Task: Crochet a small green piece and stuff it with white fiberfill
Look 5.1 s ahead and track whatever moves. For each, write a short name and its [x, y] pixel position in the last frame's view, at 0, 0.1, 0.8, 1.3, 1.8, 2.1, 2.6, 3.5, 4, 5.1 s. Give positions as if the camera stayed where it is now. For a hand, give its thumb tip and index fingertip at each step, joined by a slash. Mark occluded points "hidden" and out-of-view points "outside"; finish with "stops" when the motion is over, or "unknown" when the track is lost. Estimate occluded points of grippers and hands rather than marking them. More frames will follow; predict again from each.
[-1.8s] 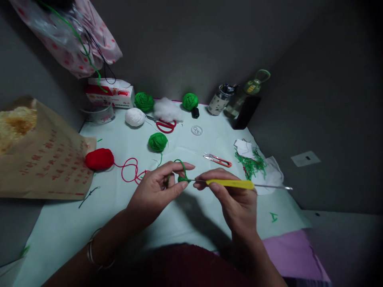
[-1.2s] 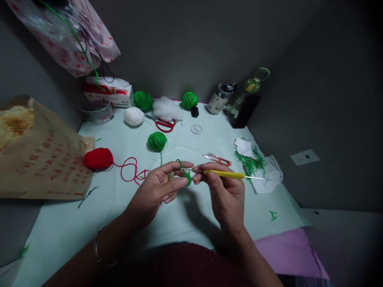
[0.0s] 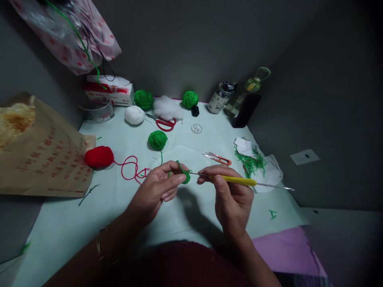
yellow-handled crochet hook: [236, 180] [236, 180] [238, 184] [232, 166] [234, 173] [236, 178] [226, 181] [211, 210] [224, 180] [232, 191]
small green crochet piece: [186, 178] [186, 178] [189, 180] [188, 179] [188, 178] [188, 178] [193, 182] [187, 178] [187, 176] [184, 177]
left hand: [189, 175]/[185, 174] [189, 175]/[185, 174] [193, 177]/[193, 168] [190, 176]/[189, 173] [190, 175]/[188, 173] [191, 175]/[188, 173] [196, 182]/[184, 150] [192, 180]/[180, 151] [194, 178]/[186, 154] [187, 178]/[187, 160]
right hand: [216, 176]/[208, 173] [216, 175]/[207, 173] [214, 174]/[206, 171] [220, 163]/[213, 165] [215, 170]/[207, 170] [214, 174]/[207, 171] [207, 178]/[199, 180] [195, 189]/[186, 182] [200, 177]/[193, 173] [206, 186]/[195, 179]

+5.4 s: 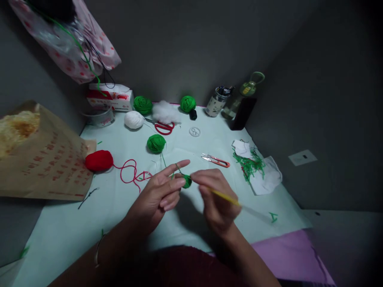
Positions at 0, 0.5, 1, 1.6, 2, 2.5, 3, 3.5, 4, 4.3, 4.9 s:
yellow-handled crochet hook: [225, 197] [197, 209] [219, 166] [224, 198] [226, 189] [226, 190] [217, 176] [221, 169] [223, 167] [195, 209] [196, 206]
small green crochet piece: [187, 181] [181, 174] [186, 176] [177, 176] [178, 178] [178, 178] [183, 180] [181, 176] [180, 177] [180, 177] [178, 173]
left hand: [187, 179]/[189, 162] [184, 175]/[185, 157] [184, 173]/[187, 162] [182, 176]/[179, 159] [180, 177]/[178, 161] [181, 178]/[178, 162] [186, 176]/[184, 156] [182, 173]/[183, 158] [183, 175]/[182, 159] [186, 178]/[180, 156] [184, 172]/[185, 158]
right hand: [200, 185]/[191, 179] [188, 185]/[181, 176] [204, 166]/[197, 167] [199, 187]/[190, 181] [200, 185]/[191, 180] [199, 185]/[189, 179] [199, 173]/[190, 170] [207, 168]/[197, 169] [206, 169]/[196, 171] [186, 188]/[176, 179] [189, 183]/[180, 174]

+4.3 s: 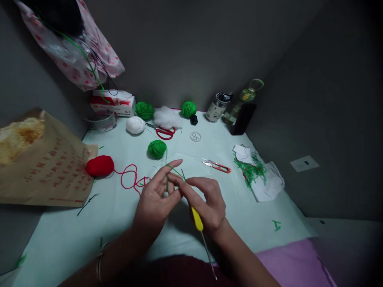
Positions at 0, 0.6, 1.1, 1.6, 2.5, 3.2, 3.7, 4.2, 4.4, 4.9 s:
yellow-handled crochet hook: [197, 218] [198, 215] [221, 172] [200, 219] [217, 182] [209, 231] [213, 212] [216, 185] [198, 218] [222, 177]
small green crochet piece: [181, 184] [180, 180] [187, 184] [184, 182] [189, 187] [182, 183] [182, 184] [185, 189] [181, 183] [186, 186]
left hand: [187, 185]/[182, 162] [186, 179]/[186, 164] [186, 183]/[185, 166] [187, 182]/[184, 164] [190, 186]/[190, 167] [186, 183]/[179, 162] [188, 186]/[179, 163] [188, 188]/[188, 169] [186, 185]/[185, 166] [186, 185]/[186, 170]
right hand: [188, 195]/[177, 186] [191, 191]/[182, 182] [207, 173]/[198, 175] [191, 196]/[181, 189] [200, 179]/[193, 179] [190, 201]/[181, 194] [194, 194]/[183, 187] [199, 183]/[191, 182] [188, 195]/[181, 187] [206, 177]/[198, 177]

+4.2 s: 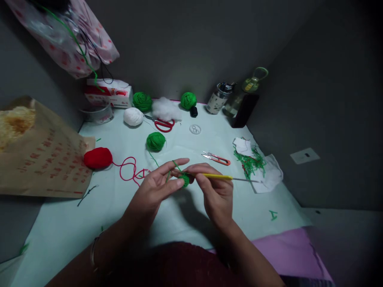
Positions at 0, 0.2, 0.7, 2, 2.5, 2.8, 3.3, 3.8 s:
yellow-handled crochet hook: [216, 176] [197, 208] [222, 167] [233, 177] [224, 166] [218, 196] [232, 174] [203, 218]
small green crochet piece: [184, 180] [180, 174] [185, 177] [178, 174] [185, 179] [179, 176] [184, 181] [185, 179]
left hand: [187, 179]/[188, 161] [185, 176]/[185, 157] [185, 176]/[185, 162] [181, 172]/[185, 161] [184, 177]/[185, 162] [183, 177]/[182, 162] [184, 177]/[185, 161] [187, 180]/[184, 159]
right hand: [198, 174]/[190, 173] [187, 186]/[179, 177] [205, 168]/[197, 168] [209, 174]/[200, 171] [211, 167]/[201, 170] [198, 186]/[188, 182] [212, 174]/[202, 175] [190, 190]/[181, 185]

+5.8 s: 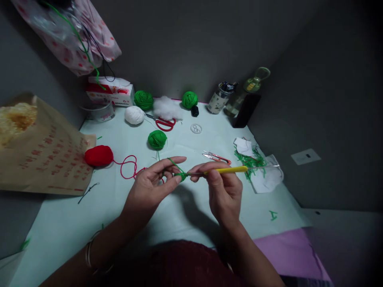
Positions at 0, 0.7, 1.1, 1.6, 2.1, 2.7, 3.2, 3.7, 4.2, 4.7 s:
yellow-handled crochet hook: [229, 170] [201, 216] [218, 176] [220, 170] [227, 174] [219, 179] [228, 166] [225, 169] [223, 163] [219, 202]
left hand: [183, 176]/[185, 160] [186, 176]/[186, 157] [186, 173]/[185, 156] [189, 178]/[187, 157] [182, 169]/[181, 154] [185, 170]/[180, 151] [184, 172]/[185, 154] [184, 170]/[184, 154] [185, 174]/[185, 157] [184, 177]/[180, 154]
right hand: [211, 171]/[201, 171] [189, 188]/[179, 183] [198, 173]/[189, 172] [204, 169]/[196, 168] [203, 172]/[193, 169] [196, 173]/[190, 169] [210, 165]/[203, 165] [208, 167]/[199, 167] [209, 164]/[201, 166] [194, 185]/[186, 179]

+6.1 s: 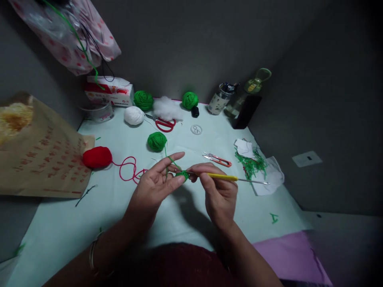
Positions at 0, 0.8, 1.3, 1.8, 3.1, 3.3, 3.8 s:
yellow-handled crochet hook: [221, 177] [221, 172] [222, 167] [223, 203] [225, 174] [224, 185] [205, 170]
small green crochet piece: [183, 175] [182, 178] [185, 179] [178, 178] [184, 179] [185, 180] [183, 184]
left hand: [187, 175]/[184, 155] [184, 174]/[184, 158] [186, 177]/[188, 162] [184, 178]/[181, 160] [185, 176]/[185, 157] [186, 177]/[185, 159] [186, 185]/[196, 170]
right hand: [201, 174]/[192, 172] [203, 172]/[196, 171] [208, 167]/[200, 169] [193, 187]/[184, 181] [205, 172]/[197, 169] [198, 179]/[190, 174] [195, 177]/[193, 189]

